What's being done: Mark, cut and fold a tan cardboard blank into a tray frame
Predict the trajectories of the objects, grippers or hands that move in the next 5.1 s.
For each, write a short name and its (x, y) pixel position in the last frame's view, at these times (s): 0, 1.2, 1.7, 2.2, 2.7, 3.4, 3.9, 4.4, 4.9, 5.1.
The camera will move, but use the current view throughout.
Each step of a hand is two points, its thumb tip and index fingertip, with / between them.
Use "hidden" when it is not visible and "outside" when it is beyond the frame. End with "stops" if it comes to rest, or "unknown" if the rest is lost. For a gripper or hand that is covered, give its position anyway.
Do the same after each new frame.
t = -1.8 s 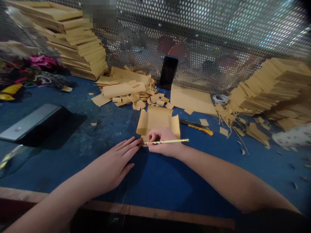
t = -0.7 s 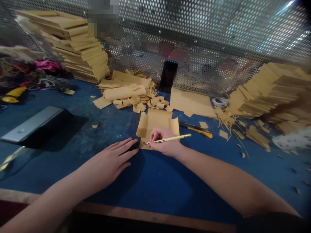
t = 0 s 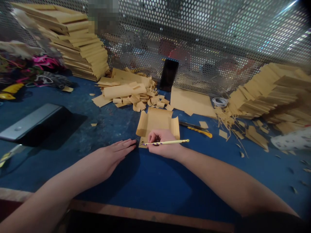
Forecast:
yellow pencil: (167, 142) (167, 142) (167, 142) (166, 142) (167, 142) (165, 143) (164, 145) (170, 151) (173, 171) (173, 172)
left hand: (123, 157)/(138, 147) (120, 155)/(137, 147) (119, 156)/(137, 147) (119, 156)/(137, 147) (119, 156)/(136, 147) (117, 157)/(136, 147) (121, 157)/(137, 147) (127, 155)/(135, 147) (120, 156)/(126, 143) (114, 157)/(119, 145)
right hand: (149, 146)/(153, 145) (149, 147)/(152, 146) (149, 147)/(152, 146) (149, 147)/(152, 145) (149, 147)/(152, 145) (148, 148)/(151, 147) (147, 150)/(150, 149) (154, 142)/(153, 143) (166, 155)/(163, 156) (169, 155)/(161, 155)

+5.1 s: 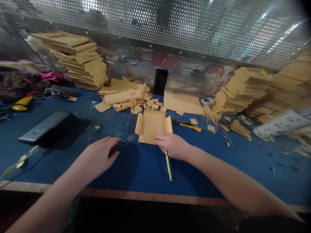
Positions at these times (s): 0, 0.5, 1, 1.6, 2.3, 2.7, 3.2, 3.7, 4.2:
tan cardboard tray blank: (154, 126) (154, 127) (153, 134) (151, 132) (148, 129) (147, 122) stops
yellow pencil: (168, 160) (168, 163) (178, 143) (183, 117) stops
clear plastic ruler: (121, 146) (119, 146) (142, 137) (156, 147) (160, 146) (160, 138) (159, 146) stops
yellow utility knife: (188, 126) (188, 126) (188, 126) (188, 126) (188, 126) (185, 125) (190, 118) (183, 125) (194, 121)
left hand: (118, 150)/(121, 141) (114, 150)/(125, 136) (147, 125)/(148, 112) (145, 148)/(148, 133) (146, 146)/(155, 138) (147, 137)/(152, 132) (145, 142)/(153, 141) (149, 143)/(154, 142) (146, 144)/(154, 142)
right hand: (163, 146)/(156, 147) (165, 146)/(161, 149) (177, 130)/(173, 123) (191, 119)/(191, 120) (184, 122)/(185, 124) (188, 131)/(191, 130) (190, 125)/(191, 116) (183, 136)/(183, 122) (187, 128)/(194, 114)

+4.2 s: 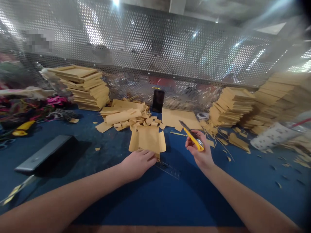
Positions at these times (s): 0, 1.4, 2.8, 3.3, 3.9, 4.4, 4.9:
clear plastic ruler: (164, 167) (161, 158) (161, 158) (161, 159) (160, 161) (157, 162) (156, 162)
yellow utility knife: (193, 137) (184, 166) (183, 169) (182, 169) (182, 171) (188, 166) (186, 172)
left hand: (148, 164)/(156, 162) (154, 160)/(160, 159) (155, 159)/(160, 159) (155, 159)/(159, 159) (153, 160)/(154, 164) (153, 160)/(157, 162) (155, 171)/(159, 159)
right hand: (187, 146)/(192, 132) (175, 162)/(173, 157) (174, 165)/(171, 161) (173, 166)/(170, 162) (173, 167)/(170, 165) (176, 162)/(174, 158) (176, 160)/(174, 156)

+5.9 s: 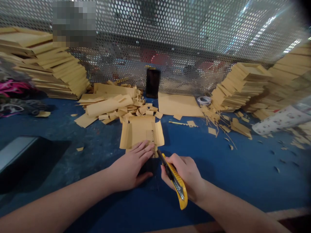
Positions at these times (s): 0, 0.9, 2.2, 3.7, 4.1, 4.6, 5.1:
clear plastic ruler: (153, 160) (152, 160) (152, 160) (140, 159) (115, 207) (112, 211) (111, 213)
yellow utility knife: (174, 178) (173, 178) (167, 187) (170, 159) (165, 160) stops
left hand: (151, 174)/(157, 149) (151, 173)/(157, 149) (149, 173)/(157, 151) (150, 163)/(148, 159) (148, 156)/(153, 154) (151, 165)/(155, 164) (152, 169)/(155, 166)
right hand: (165, 168)/(169, 169) (164, 168)/(166, 169) (161, 174)/(164, 179) (165, 157)/(159, 153) (166, 157)/(156, 152) (168, 157)/(158, 154) (166, 159)/(158, 155)

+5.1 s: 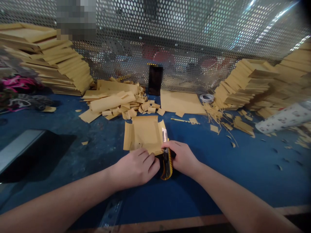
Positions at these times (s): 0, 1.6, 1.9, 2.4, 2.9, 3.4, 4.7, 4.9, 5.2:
tan cardboard tray blank: (145, 135) (139, 137) (138, 134) (134, 135) stops
clear plastic ruler: (116, 202) (132, 171) (147, 165) (148, 162) (151, 160) hidden (150, 161) stops
yellow utility knife: (166, 157) (166, 150) (174, 151) (178, 163) (175, 161) (172, 159) (164, 170) (167, 169) (170, 167)
left hand: (154, 163)/(157, 160) (138, 161)/(154, 144) (148, 154)/(156, 139) (153, 153)/(159, 138) (155, 153)/(159, 136) unknown
right hand: (168, 154)/(161, 150) (168, 149)/(163, 141) (169, 141)/(166, 139) (166, 153)/(166, 149) (166, 151)/(170, 147) (165, 152)/(168, 148) (159, 161)/(163, 166) unknown

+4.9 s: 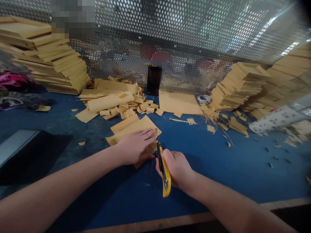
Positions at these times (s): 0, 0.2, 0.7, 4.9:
tan cardboard tray blank: (134, 135) (134, 135) (134, 133) (140, 139)
clear plastic ruler: (150, 161) (150, 161) (149, 164) (148, 172)
yellow utility knife: (167, 168) (170, 167) (163, 150) (185, 147)
left hand: (155, 157)/(158, 137) (154, 157)/(157, 137) (150, 158)/(151, 138) (143, 160)/(151, 144)

